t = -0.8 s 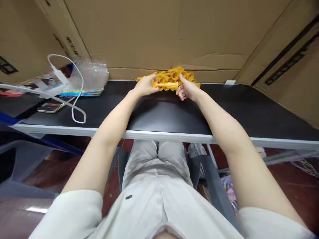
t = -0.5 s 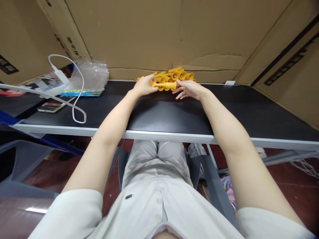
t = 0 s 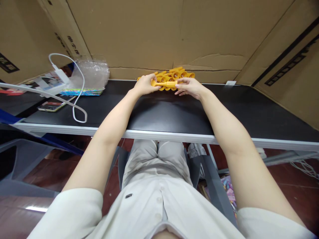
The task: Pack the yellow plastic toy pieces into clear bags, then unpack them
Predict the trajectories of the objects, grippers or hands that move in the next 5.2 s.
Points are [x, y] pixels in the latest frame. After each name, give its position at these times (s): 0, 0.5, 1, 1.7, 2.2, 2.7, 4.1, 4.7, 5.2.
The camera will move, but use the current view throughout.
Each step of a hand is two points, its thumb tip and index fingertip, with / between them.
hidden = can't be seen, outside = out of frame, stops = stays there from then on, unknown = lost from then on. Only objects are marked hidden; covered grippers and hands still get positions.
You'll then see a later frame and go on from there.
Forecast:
bunch of yellow plastic toy pieces: [172, 78] [172, 78] [172, 78] [172, 78] [172, 78] [172, 78] [177, 81] [203, 83] [203, 83]
yellow plastic toy horn piece: [166, 84] [166, 85] [167, 85] [167, 81] [164, 52] [162, 73] hidden hidden hidden
left hand: [157, 89]/[156, 83] [158, 89]/[156, 83] [158, 89]/[158, 83] [159, 89]/[159, 81] [146, 81]/[145, 72] [143, 87]/[141, 80] unknown
right hand: [170, 86]/[175, 84] [170, 78]/[175, 85] [172, 73]/[173, 84] [175, 71]/[173, 80] [161, 51]/[165, 49] [160, 77]/[162, 72] [200, 77]/[197, 84] [234, 76]/[229, 83] [238, 77]/[231, 84]

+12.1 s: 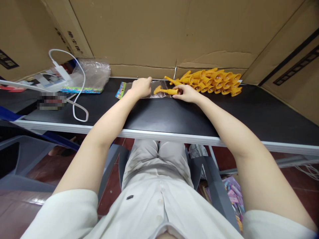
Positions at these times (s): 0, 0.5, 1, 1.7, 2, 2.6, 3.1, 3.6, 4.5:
clear bag with colorful header: [143, 90] [143, 89] [140, 72] [149, 73] [146, 69] [165, 75] [171, 85] [168, 89] [165, 92]
yellow plastic toy horn piece: [166, 91] [166, 91] [163, 84] [164, 84] [162, 82] [164, 84] [160, 88] [158, 91] [157, 96]
left hand: [150, 89]/[150, 82] [131, 90]/[126, 82] [120, 67]/[120, 61] [139, 80]/[136, 61] [133, 73]/[126, 58] [147, 80]/[146, 63] [157, 81]/[153, 69] [152, 85]/[149, 75] [150, 89]/[152, 89]
right hand: [170, 97]/[171, 92] [170, 97]/[171, 91] [166, 93]/[166, 84] [168, 91]/[168, 82] [166, 91]/[166, 81] [168, 91]/[168, 82] [166, 94]/[166, 87] [164, 97]/[165, 90] [164, 101]/[163, 94]

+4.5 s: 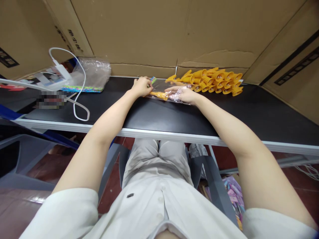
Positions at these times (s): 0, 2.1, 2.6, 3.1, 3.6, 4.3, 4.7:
clear bag with colorful header: [165, 91] [145, 87] [147, 88] [155, 91] [156, 90] [158, 90] [159, 90]
yellow plastic toy horn piece: [158, 95] [138, 90] [139, 90] [148, 93] stops
yellow plastic toy horn piece: [175, 80] [176, 81] [170, 88] [163, 89] [158, 88] [154, 86] [154, 85]
left hand: [151, 88]/[152, 88] [136, 89]/[132, 81] [135, 88]/[133, 84] [144, 89]/[144, 87] [140, 88]/[144, 85] stops
right hand: [165, 100]/[163, 93] [175, 82]/[179, 82] [172, 89]/[172, 85] [166, 92]/[167, 87] [163, 93]/[168, 88] [162, 94]/[157, 93] [160, 95]/[157, 92]

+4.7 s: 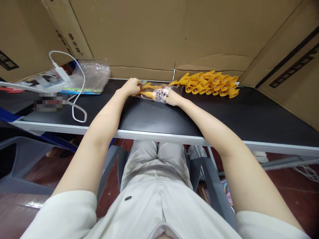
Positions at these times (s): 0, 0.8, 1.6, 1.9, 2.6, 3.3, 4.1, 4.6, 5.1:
clear bag with colorful header: [157, 92] [157, 92] [157, 93] [157, 93] [156, 93] [151, 91] [146, 89] [147, 89] hidden
yellow plastic toy horn piece: [146, 94] [146, 94] [148, 95] [148, 95] [147, 97] [143, 95] [138, 93] [138, 93] hidden
yellow plastic toy horn piece: [152, 87] [152, 86] [153, 87] [153, 87] [152, 87] [147, 86] [142, 84] [142, 85] hidden
yellow plastic toy horn piece: [179, 82] [179, 82] [179, 82] [179, 82] [179, 82] [179, 82] [178, 74] [177, 82] [183, 88]

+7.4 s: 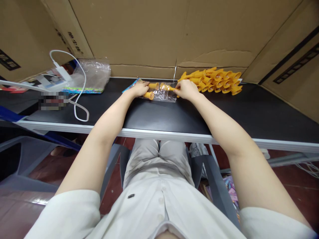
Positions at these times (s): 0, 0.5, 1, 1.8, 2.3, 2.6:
yellow plastic toy horn piece: [170, 88] [170, 88] [167, 87] [160, 88] stops
right hand: [173, 91]/[175, 91] [170, 90]/[174, 90] [171, 90]/[171, 91] [170, 92]/[169, 90] [164, 94]/[164, 91] [167, 92]/[164, 89]

